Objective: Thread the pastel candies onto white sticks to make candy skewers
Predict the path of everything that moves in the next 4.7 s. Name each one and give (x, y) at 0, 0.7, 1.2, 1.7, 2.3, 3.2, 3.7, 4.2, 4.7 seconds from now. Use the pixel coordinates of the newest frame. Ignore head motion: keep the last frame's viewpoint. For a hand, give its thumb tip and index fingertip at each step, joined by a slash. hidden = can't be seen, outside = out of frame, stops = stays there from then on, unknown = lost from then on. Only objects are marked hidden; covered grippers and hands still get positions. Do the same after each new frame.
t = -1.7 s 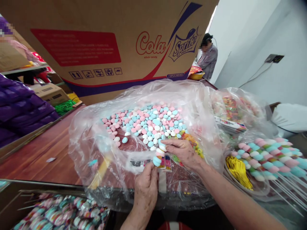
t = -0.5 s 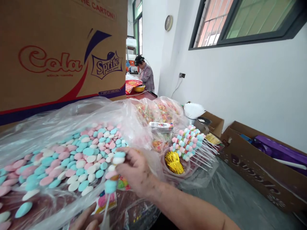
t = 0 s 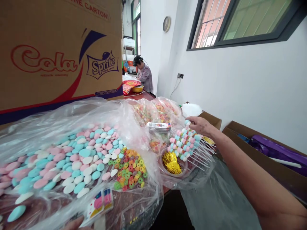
pastel candy skewer with blue end: (186, 127) (182, 136) (182, 136) (182, 136) hidden hidden hidden hidden hidden
pastel candy skewer with pink ends: hidden hidden hidden hidden hidden hidden (186, 133) (172, 140) (126, 170)
clear printed candy wrapper: (98, 205) (98, 205) (98, 205) (107, 195) (117, 184) (110, 181) (105, 177) (109, 184) (104, 188)
right hand: (191, 126)/(185, 121) (143, 194)/(132, 189) (134, 200)/(125, 192) (118, 209)/(119, 199) (119, 185)/(122, 190) (114, 169)/(123, 178) (189, 139)/(188, 137) (185, 150)/(181, 147) (152, 161)/(146, 162)

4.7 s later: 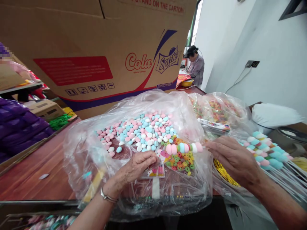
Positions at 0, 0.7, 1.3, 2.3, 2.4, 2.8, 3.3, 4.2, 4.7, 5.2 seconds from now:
pastel candy skewer with pink ends: (184, 148) (186, 148) (181, 152) (173, 152) (171, 155) (172, 153) (168, 159) (163, 159) (165, 161) (164, 163)
clear printed candy wrapper: (158, 155) (160, 154) (159, 155) (163, 158) (162, 159) (162, 158) (162, 162) (154, 167) (154, 167) (159, 167)
left hand: (157, 158)/(153, 168) (156, 155)/(152, 166) (156, 155)/(151, 166) (169, 164)/(165, 168) (170, 167)/(168, 167) (169, 168)/(169, 163) (174, 172)/(174, 161) (163, 185)/(164, 171) (162, 184)/(161, 173) (170, 180)/(170, 168)
right hand: (212, 151)/(205, 149) (214, 149)/(206, 147) (209, 153)/(200, 152) (190, 144)/(189, 149) (187, 144)/(187, 150) (189, 142)/(189, 149) (183, 151)/(188, 156) (179, 149)/(179, 153) (181, 151)/(182, 158) (175, 153)/(176, 160)

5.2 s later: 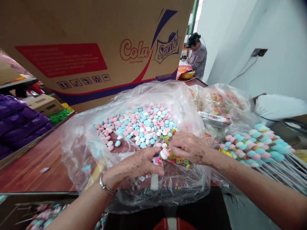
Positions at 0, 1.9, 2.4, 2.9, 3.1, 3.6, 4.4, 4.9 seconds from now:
left hand: (167, 174)/(168, 162) (165, 175)/(163, 162) (164, 189)/(167, 169) (168, 176)/(167, 160) (162, 175)/(161, 155) (163, 183)/(164, 166) (167, 179)/(164, 162) (163, 185)/(164, 169)
right hand: (172, 146)/(174, 153) (175, 146)/(178, 152) (176, 142)/(177, 147) (175, 148)/(178, 154) (178, 143)/(180, 151) (177, 145)/(180, 152) (174, 146)/(177, 152) (173, 147)/(175, 152)

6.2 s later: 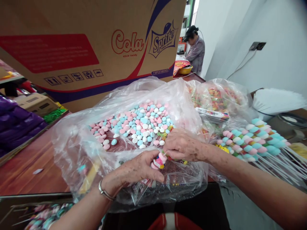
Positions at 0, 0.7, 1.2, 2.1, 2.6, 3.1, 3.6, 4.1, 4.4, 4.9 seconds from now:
pastel candy skewer with pink ends: (158, 163) (156, 161) (155, 162) (156, 156) (154, 168) (151, 167) (150, 171) (150, 167) (155, 166) (150, 184)
clear printed candy wrapper: (156, 164) (155, 163) (154, 163) (155, 157) (152, 170) (150, 168) (150, 171) (150, 167) (155, 166) (148, 187)
left hand: (169, 181)/(168, 164) (166, 182)/(165, 168) (161, 187)/(163, 169) (164, 168)/(160, 157) (155, 199)/(156, 182) (151, 195)/(155, 179) (167, 174)/(166, 166) (157, 143)/(156, 155) (158, 142)/(157, 153) (161, 167)/(170, 173)
right hand: (166, 152)/(170, 156) (165, 147)/(169, 150) (168, 150)/(171, 153) (169, 144)/(173, 150) (169, 148)/(171, 151) (168, 150)/(171, 153) (161, 155)/(157, 155) (159, 149)/(157, 128) (159, 148)/(161, 149) (166, 165)/(163, 169)

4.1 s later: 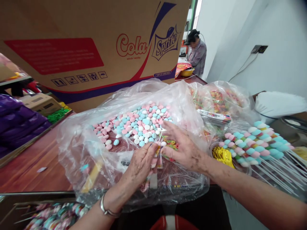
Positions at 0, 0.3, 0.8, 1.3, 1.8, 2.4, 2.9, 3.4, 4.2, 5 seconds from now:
pastel candy skewer with pink ends: (152, 167) (157, 166) (152, 184) (151, 181) (173, 165) (161, 165) (161, 168) (167, 171) (155, 187) (153, 142)
clear printed candy wrapper: (152, 167) (157, 166) (150, 187) (149, 183) (173, 165) (161, 165) (160, 171) (166, 173) (153, 188) (153, 142)
gold twist tie: hidden hidden hidden hidden hidden hidden (229, 146) (176, 154) (169, 156) (157, 160)
left hand: (159, 143)/(158, 156) (160, 143)/(159, 154) (163, 168)/(172, 174) (169, 163)/(163, 176) (171, 171)/(174, 174) (168, 156)/(164, 165) (169, 156)/(166, 165) (176, 156)/(172, 162) (172, 186)/(178, 189) (140, 138)/(163, 146)
right hand: (161, 150)/(160, 129) (161, 148)/(163, 150) (168, 165)/(165, 169) (174, 167)/(163, 159) (189, 162)/(185, 164) (227, 157)/(224, 158) (231, 148)/(228, 152) (177, 154)/(175, 160) (176, 174)/(180, 177) (166, 153)/(164, 162)

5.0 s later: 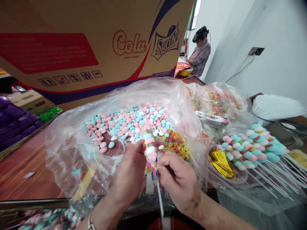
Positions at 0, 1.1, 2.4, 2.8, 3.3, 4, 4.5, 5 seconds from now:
clear printed candy wrapper: (135, 165) (135, 165) (165, 162) (167, 160) (166, 158) (169, 159) (165, 161) (163, 169)
pastel candy skewer with pink ends: hidden hidden hidden hidden hidden (253, 154) (198, 154) (187, 167)
left hand: (136, 145)/(160, 152) (129, 178)/(128, 176) (162, 162)/(156, 172) (163, 164)/(159, 170) (163, 163)/(160, 169) (167, 161)/(163, 170) (161, 164)/(159, 177) (161, 168)/(155, 182)
right hand: (164, 161)/(161, 170) (163, 171)/(161, 179) (171, 159)/(176, 169) (171, 160)/(174, 166) (173, 157)/(178, 169) (272, 168)/(269, 168) (237, 164)/(226, 156) (225, 169)/(213, 162)

